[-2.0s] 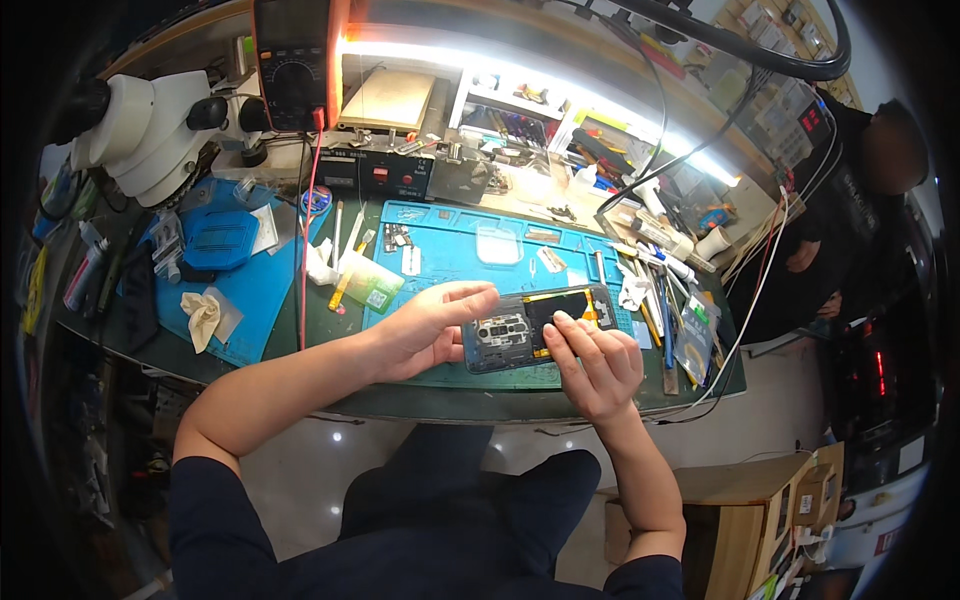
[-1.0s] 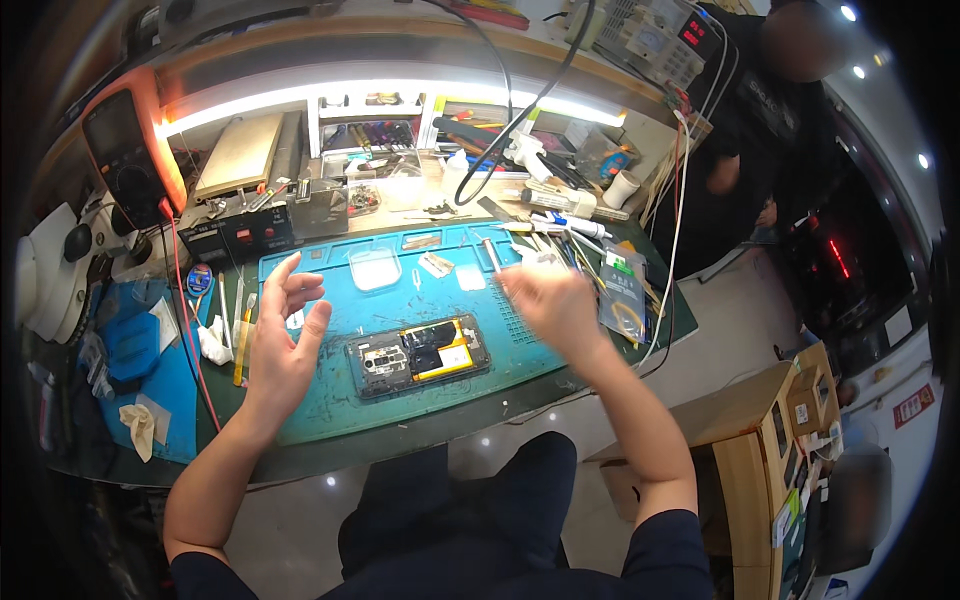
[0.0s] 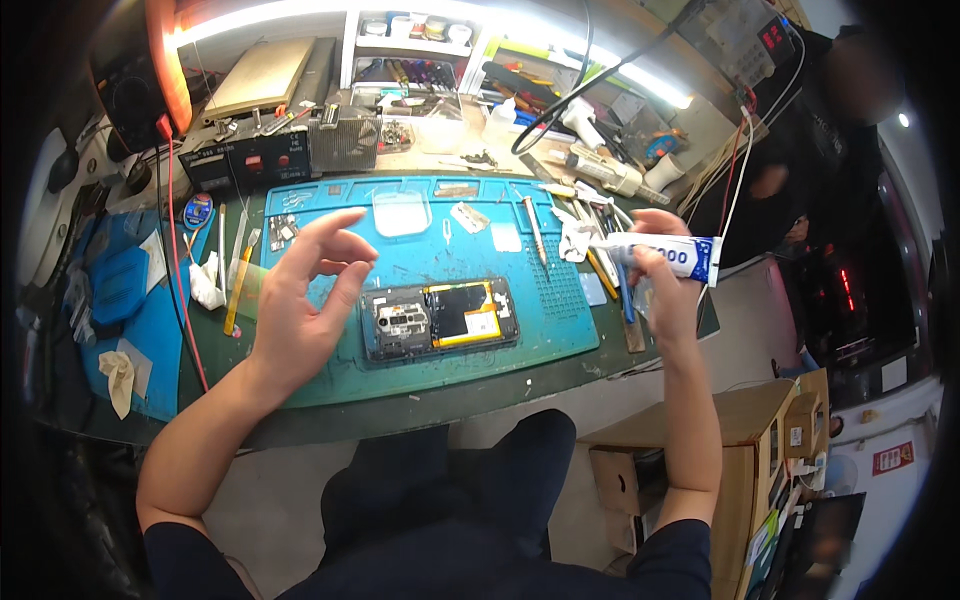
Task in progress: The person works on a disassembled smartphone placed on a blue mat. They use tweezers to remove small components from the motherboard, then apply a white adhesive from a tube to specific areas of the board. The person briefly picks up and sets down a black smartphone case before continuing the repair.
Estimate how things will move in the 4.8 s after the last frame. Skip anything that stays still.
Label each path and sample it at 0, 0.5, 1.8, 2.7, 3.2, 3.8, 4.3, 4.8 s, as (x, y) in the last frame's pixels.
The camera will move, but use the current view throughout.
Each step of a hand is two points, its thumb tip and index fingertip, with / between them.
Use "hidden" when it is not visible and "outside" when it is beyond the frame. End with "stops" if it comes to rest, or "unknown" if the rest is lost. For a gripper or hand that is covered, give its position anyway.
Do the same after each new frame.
white and blue glue tube: (665, 255) (427, 220) (456, 299) (442, 315) (441, 313) (442, 309) stops
small white glue cap: (597, 243) (336, 236) (343, 254) hidden hidden (343, 256) stops
left hand: (360, 270)/(360, 215) (343, 243)/(343, 231) (341, 259)/(336, 247) unknown
right hand: (638, 248)/(638, 223) (410, 202)/(372, 200) (438, 318)/(421, 303) (415, 335)/(398, 322) (416, 332)/(397, 317) (414, 327)/(397, 312) (415, 326)/(398, 310) (415, 320)/(400, 303)

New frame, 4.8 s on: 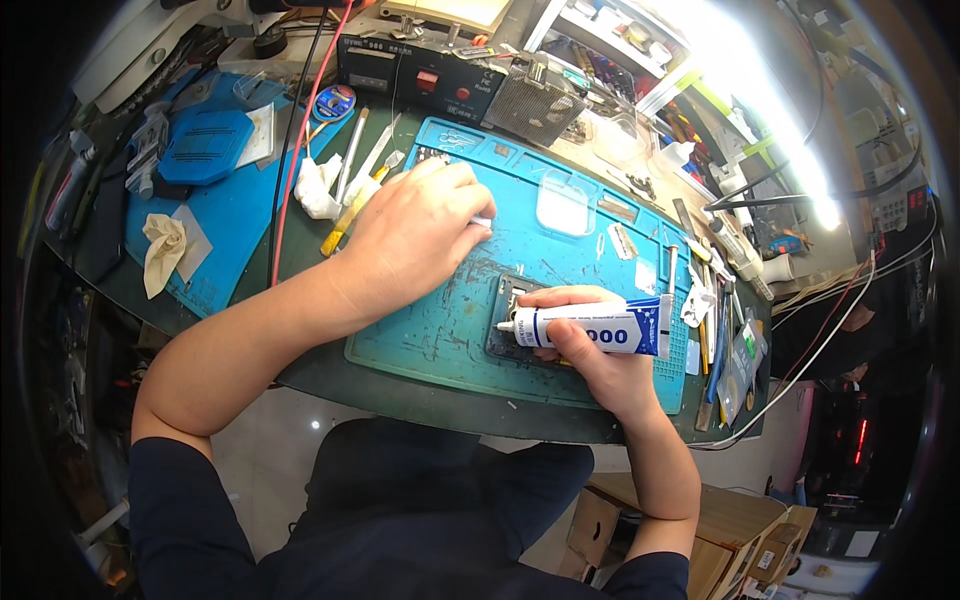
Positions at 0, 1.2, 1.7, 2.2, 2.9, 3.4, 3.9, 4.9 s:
white and blue glue tube: (591, 327) (592, 316) (592, 312) (592, 305) (593, 303) (592, 300) (595, 295) (597, 259)
right hand: (548, 326)/(534, 300) (550, 311)/(537, 287) (549, 304)/(537, 278) (550, 295)/(540, 271) (551, 294)/(542, 266) (552, 291)/(543, 263) (561, 279)/(547, 260) (561, 253)/(553, 249)

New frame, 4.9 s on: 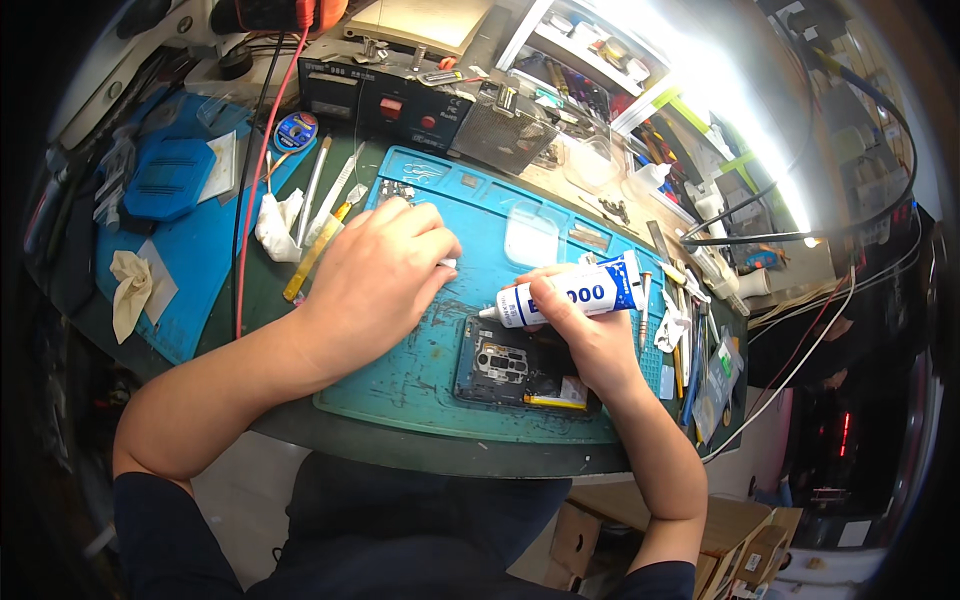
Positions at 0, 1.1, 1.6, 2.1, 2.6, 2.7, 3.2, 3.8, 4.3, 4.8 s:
white and blue glue tube: (567, 294) (576, 295) (581, 296) (590, 300) (599, 303) (602, 303) (607, 307) (614, 308) (621, 314) (631, 317)
right hand: (530, 290)/(522, 284) (540, 291)/(533, 286) (546, 293)/(540, 287) (557, 296)/(548, 291) (570, 296)/(556, 294) (571, 297)/(558, 295) (576, 302)/(570, 299) (584, 307)/(577, 304) (593, 310)/(584, 307) (602, 312)/(594, 310)

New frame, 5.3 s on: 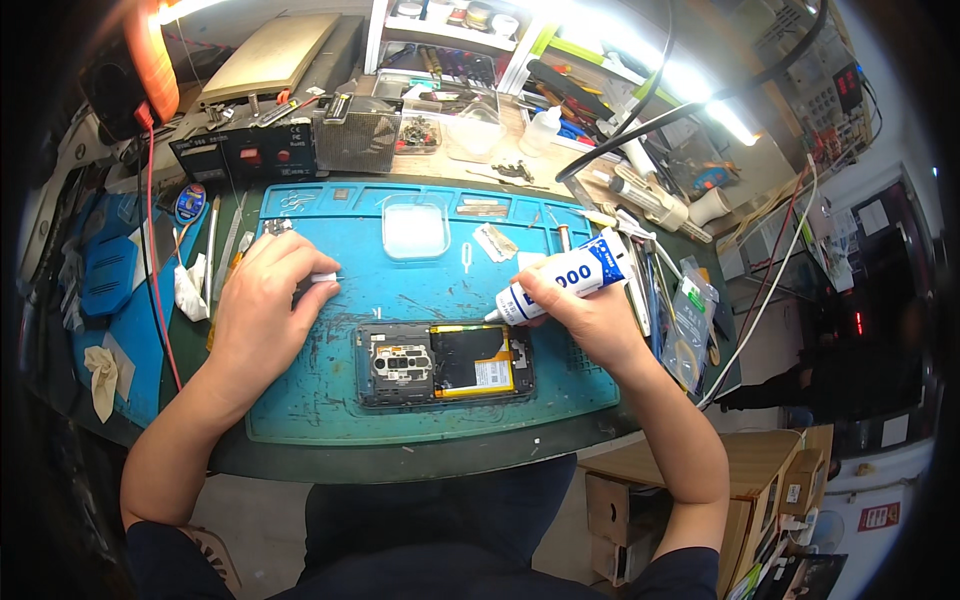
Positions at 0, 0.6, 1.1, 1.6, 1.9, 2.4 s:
white and blue glue tube: (561, 280) (575, 281) (568, 282) (582, 284) (586, 283) (593, 285)
right hand: (522, 284)/(521, 279) (537, 285)/(534, 280) (529, 285)/(526, 278) (543, 284)/(539, 283) (548, 284)/(546, 285) (555, 287)/(554, 286)

